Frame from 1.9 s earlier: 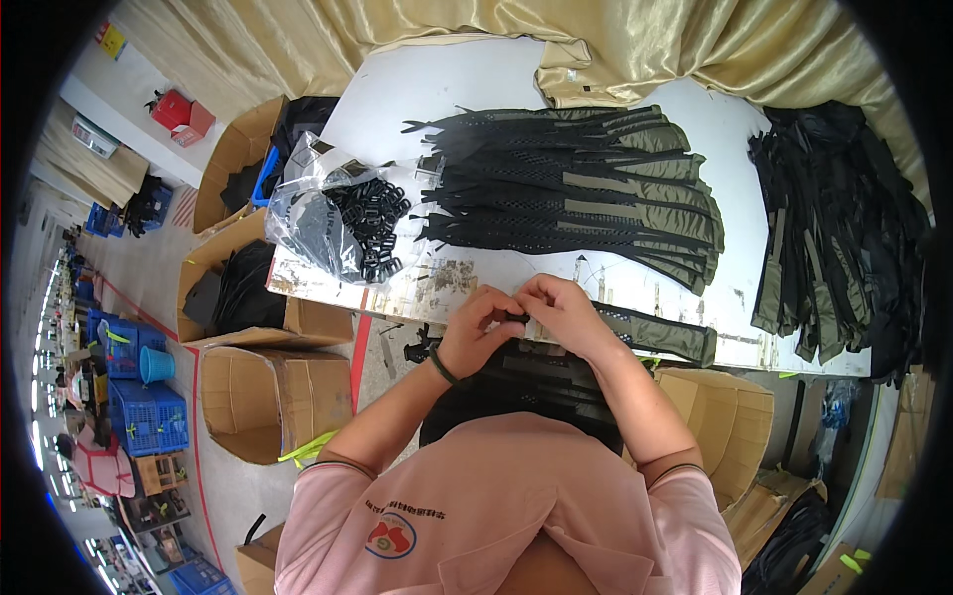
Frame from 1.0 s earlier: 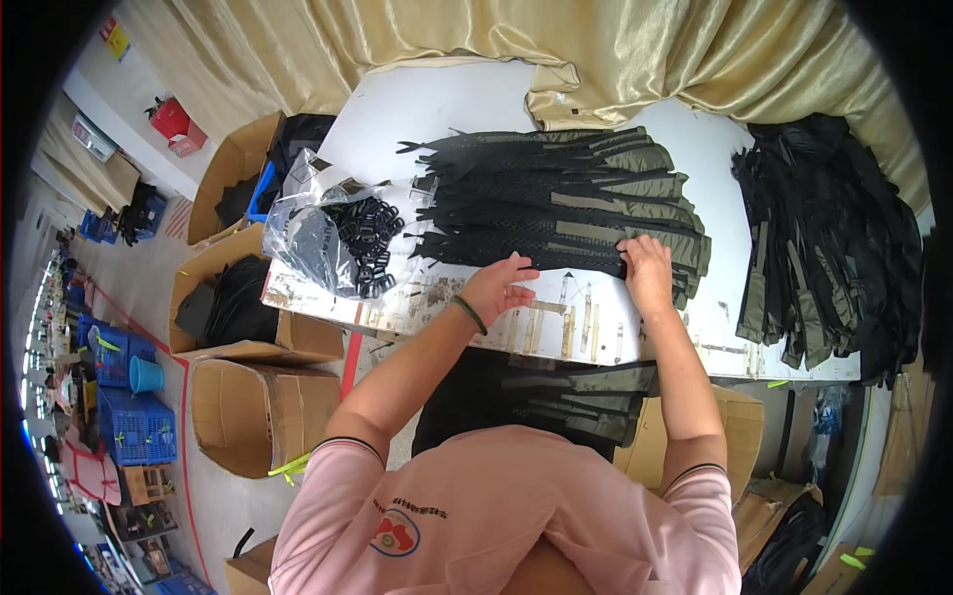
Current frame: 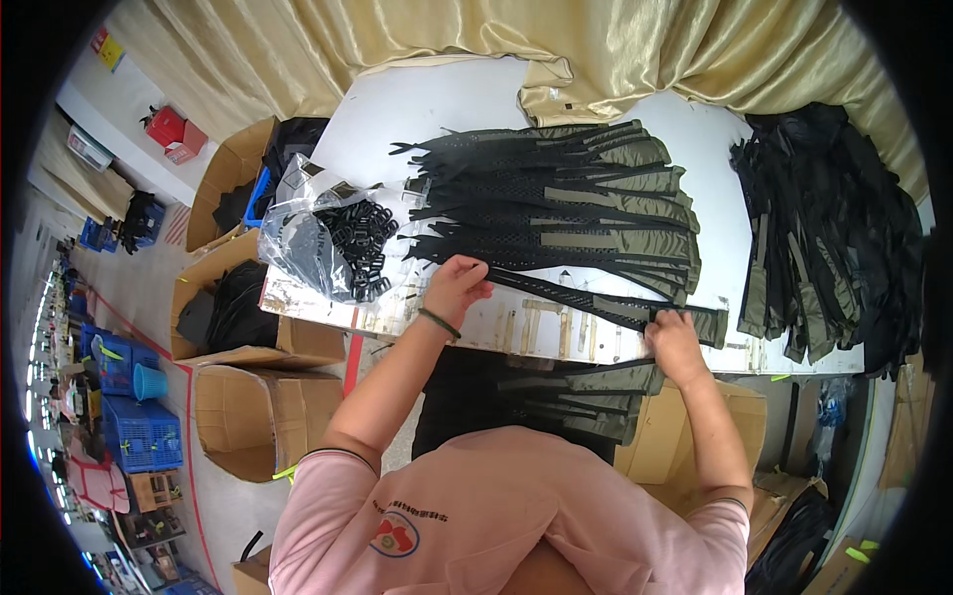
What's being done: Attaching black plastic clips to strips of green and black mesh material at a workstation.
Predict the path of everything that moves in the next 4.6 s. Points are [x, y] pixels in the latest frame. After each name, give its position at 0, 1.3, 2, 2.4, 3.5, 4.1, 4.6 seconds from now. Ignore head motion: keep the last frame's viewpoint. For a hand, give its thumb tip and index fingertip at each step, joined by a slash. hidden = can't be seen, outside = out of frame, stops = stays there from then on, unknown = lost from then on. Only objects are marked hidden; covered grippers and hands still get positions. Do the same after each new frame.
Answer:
green and black mesh strip: [588, 302] [608, 323] [618, 327] [618, 324] [613, 333] [614, 341] [623, 346]
black plastic clip: hidden [460, 288] [495, 312] [500, 318] [501, 313] [516, 307] [514, 312]
left hand: [484, 269]/[482, 267] [442, 285]/[448, 283] [486, 304]/[489, 309] [490, 315]/[497, 323] [491, 309]/[503, 320] [504, 303]/[508, 314] [506, 304]/[508, 314]
right hand: [659, 341]/[656, 339] [500, 312]/[493, 309] [510, 330]/[507, 321] [518, 324]/[515, 317] [510, 322]/[507, 317] [524, 315]/[526, 316] [527, 325]/[525, 317]

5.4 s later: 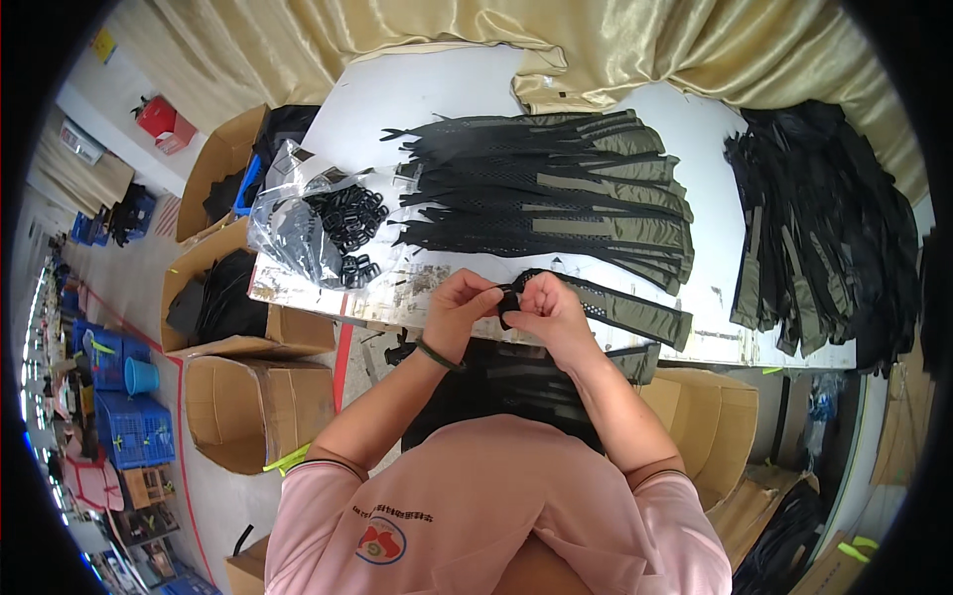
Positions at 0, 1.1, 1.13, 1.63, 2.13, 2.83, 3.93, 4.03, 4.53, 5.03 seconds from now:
green and black mesh strip: [599, 302] [603, 306] [603, 306] [608, 317] [607, 318] [550, 370] hidden hidden hidden hidden
green and black mesh strip: hidden hidden hidden hidden hidden [541, 271] [584, 317] [586, 317] [600, 322] [604, 324]
black plastic clip: [506, 300] [517, 307] [515, 306] [485, 341] [496, 352] hidden hidden hidden hidden hidden
black plastic clip: hidden hidden hidden hidden hidden hidden [373, 266] [374, 267] [445, 289] [473, 309]
left hand: [496, 293]/[491, 292] [513, 330]/[510, 311] [513, 329]/[509, 309] [493, 358]/[485, 338] [500, 367]/[494, 345] [470, 286]/[488, 287] [376, 272]/[370, 259] [378, 276]/[372, 266] [456, 301]/[455, 283] [470, 309]/[480, 295]
right hand: [508, 319]/[526, 302] [525, 309]/[537, 302] [527, 308]/[535, 300] [527, 306]/[524, 303] [511, 313]/[508, 315] [610, 279]/[601, 263] [468, 304]/[464, 299] [468, 304]/[463, 299] [485, 298]/[476, 296] [490, 322]/[481, 318]

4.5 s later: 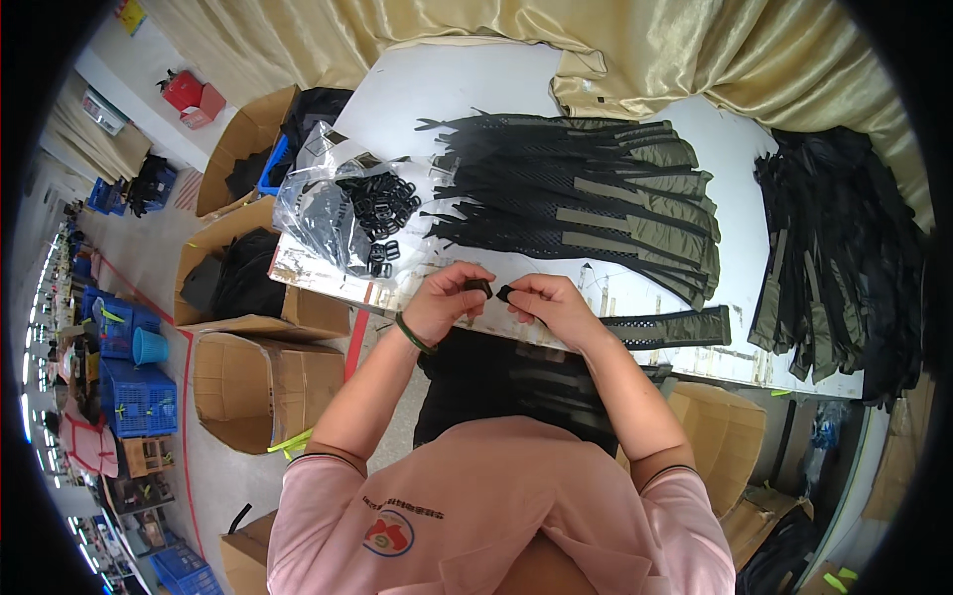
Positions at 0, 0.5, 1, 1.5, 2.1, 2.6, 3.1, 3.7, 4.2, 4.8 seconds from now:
green and black mesh strip: [625, 332] [630, 334] [626, 330] [626, 332] [625, 326] [623, 317] [630, 328] [572, 374] [572, 374] hidden
green and black mesh strip: hidden hidden hidden hidden hidden hidden hidden [574, 245] [598, 313] [617, 330]
black plastic clip: [476, 286] [503, 309] [506, 309] [509, 305] [520, 303] [532, 311] [526, 337] hidden hidden hidden
left hand: [486, 299]/[486, 281] [501, 308]/[511, 295] [498, 304]/[505, 298] [499, 299]/[509, 294] [517, 297]/[514, 298] [522, 312]/[521, 304] [527, 363]/[529, 337] [502, 275]/[523, 284] [490, 280]/[490, 273] [397, 257]/[387, 242]
right hand: [516, 298]/[506, 295] [519, 323]/[510, 318] [517, 324]/[517, 315] [521, 315]/[523, 306] [536, 314]/[537, 304] [528, 327]/[544, 313] [545, 305]/[542, 310] [633, 279]/[627, 269] [662, 333]/[663, 320] [510, 304]/[506, 297]

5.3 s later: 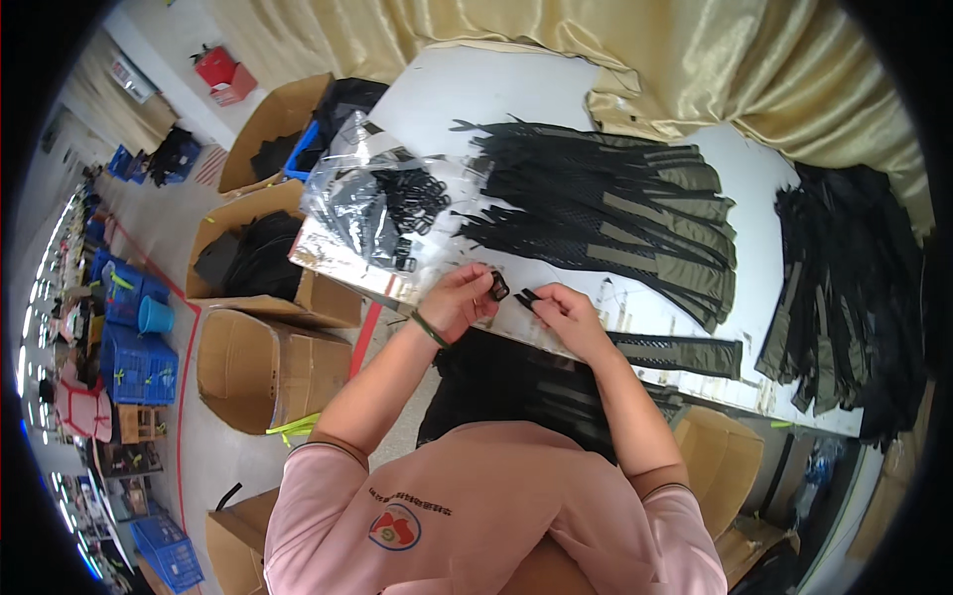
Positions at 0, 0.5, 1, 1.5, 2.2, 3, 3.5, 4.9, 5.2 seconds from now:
green and black mesh strip: [633, 350] [644, 352] [643, 352] [643, 352] [647, 353] [644, 348] [643, 342] [638, 350] [607, 371]
black plastic clip: [497, 286] [522, 305] [527, 316] [524, 312] [533, 320] [541, 324] [549, 318] [543, 352] [506, 358]
left hand: [487, 278]/[491, 279] [515, 290]/[517, 299] [522, 302]/[524, 309] [515, 299]/[523, 305] [525, 305]/[539, 315] [534, 304]/[531, 313] [548, 305]/[540, 307] [539, 363]/[544, 347] [505, 378]/[508, 350]
right hand: [537, 308]/[532, 303] [543, 323]/[535, 317] [542, 330]/[540, 325] [548, 326]/[538, 321] [548, 330]/[541, 325] [557, 333]/[551, 318] [552, 336]/[559, 323] [549, 333]/[546, 339] [607, 289]/[611, 277]

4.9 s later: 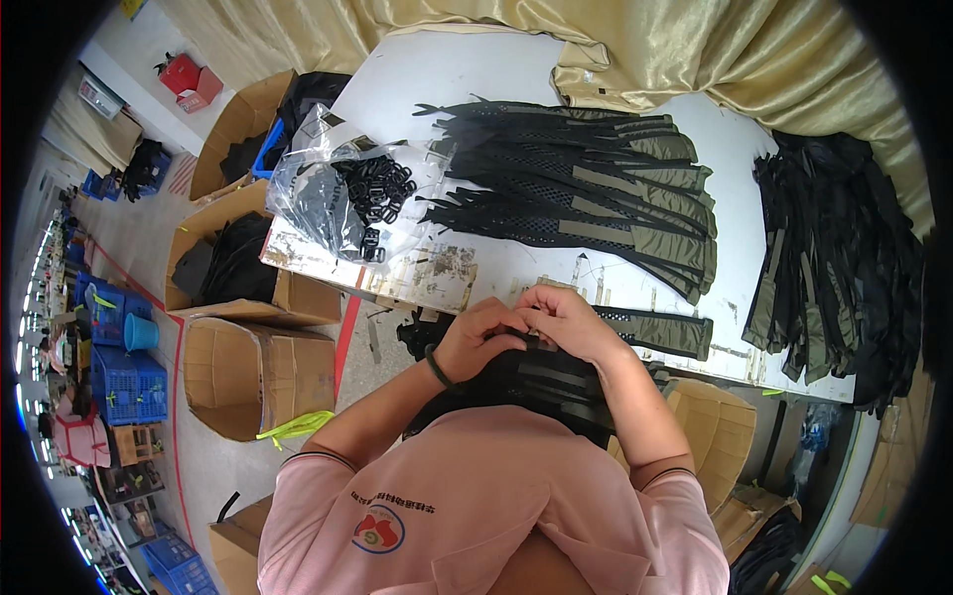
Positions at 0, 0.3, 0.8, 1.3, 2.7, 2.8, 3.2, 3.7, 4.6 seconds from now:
green and black mesh strip: [619, 326] [589, 349] [566, 365] [566, 365] hidden hidden hidden hidden hidden
green and black mesh strip: hidden hidden [579, 237] [598, 296] [615, 315] [613, 316] [615, 317] [620, 318] [614, 308]
black plastic clip: [520, 335] [482, 343] hidden hidden hidden hidden hidden hidden hidden
black plastic clip: hidden hidden hidden hidden [386, 213] [426, 236] [481, 273] [493, 287] [504, 285]
left hand: [516, 346]/[520, 329] [482, 364]/[484, 335] [511, 262]/[521, 268] [485, 237]/[496, 240] [399, 219]/[397, 207] [425, 238]/[431, 225] [468, 268]/[473, 269] [484, 275]/[489, 281] [500, 272]/[495, 275]
right hand: [524, 315]/[521, 321] [582, 264]/[585, 252] [632, 263]/[629, 247] [658, 330]/[649, 323] [499, 283]/[495, 278] [497, 283]/[491, 277] [505, 291]/[499, 285] [507, 303]/[498, 297] [516, 300]/[516, 287]

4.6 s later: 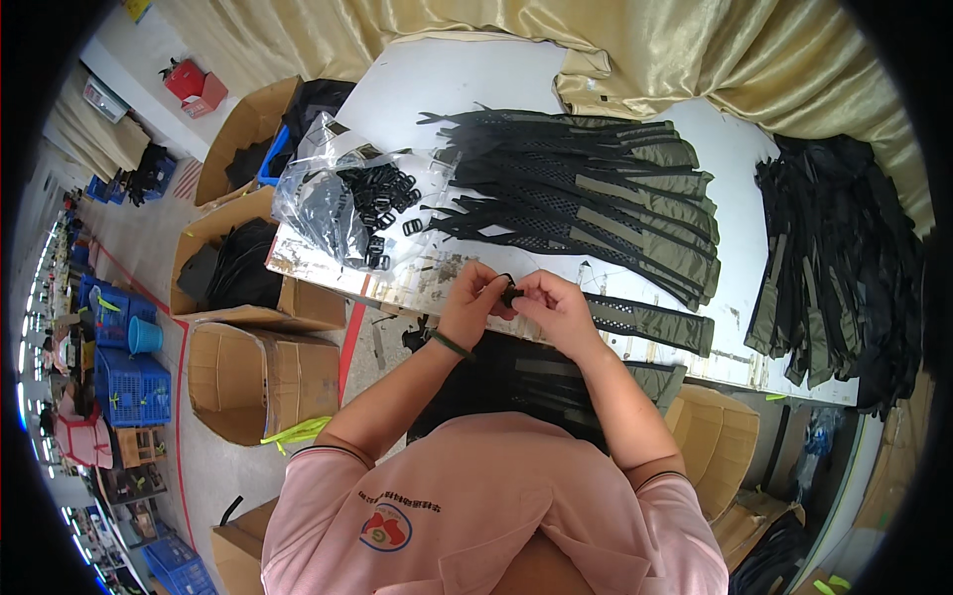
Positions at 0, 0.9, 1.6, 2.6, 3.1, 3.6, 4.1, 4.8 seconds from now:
green and black mesh strip: [616, 315] [615, 307] [621, 311] [566, 372] hidden hidden hidden hidden
green and black mesh strip: hidden hidden hidden [584, 296] [622, 329] [612, 334] [618, 339] [623, 342]
black plastic clip: [412, 226] [412, 226] [412, 226] [412, 226] [412, 226] [414, 226] [478, 277] [501, 299]
left hand: [503, 280]/[498, 283] [509, 283]/[502, 281] [518, 316]/[519, 297] [502, 243]/[513, 241] [497, 287]/[496, 280] [413, 233]/[410, 218] [470, 278]/[472, 276] [489, 286]/[499, 292]
right hand: [519, 307]/[520, 295] [516, 309]/[527, 317] [538, 284]/[532, 294] [625, 316]/[619, 310] [527, 304]/[528, 279] [494, 295]/[489, 284] [510, 296]/[506, 290] [516, 311]/[510, 310]

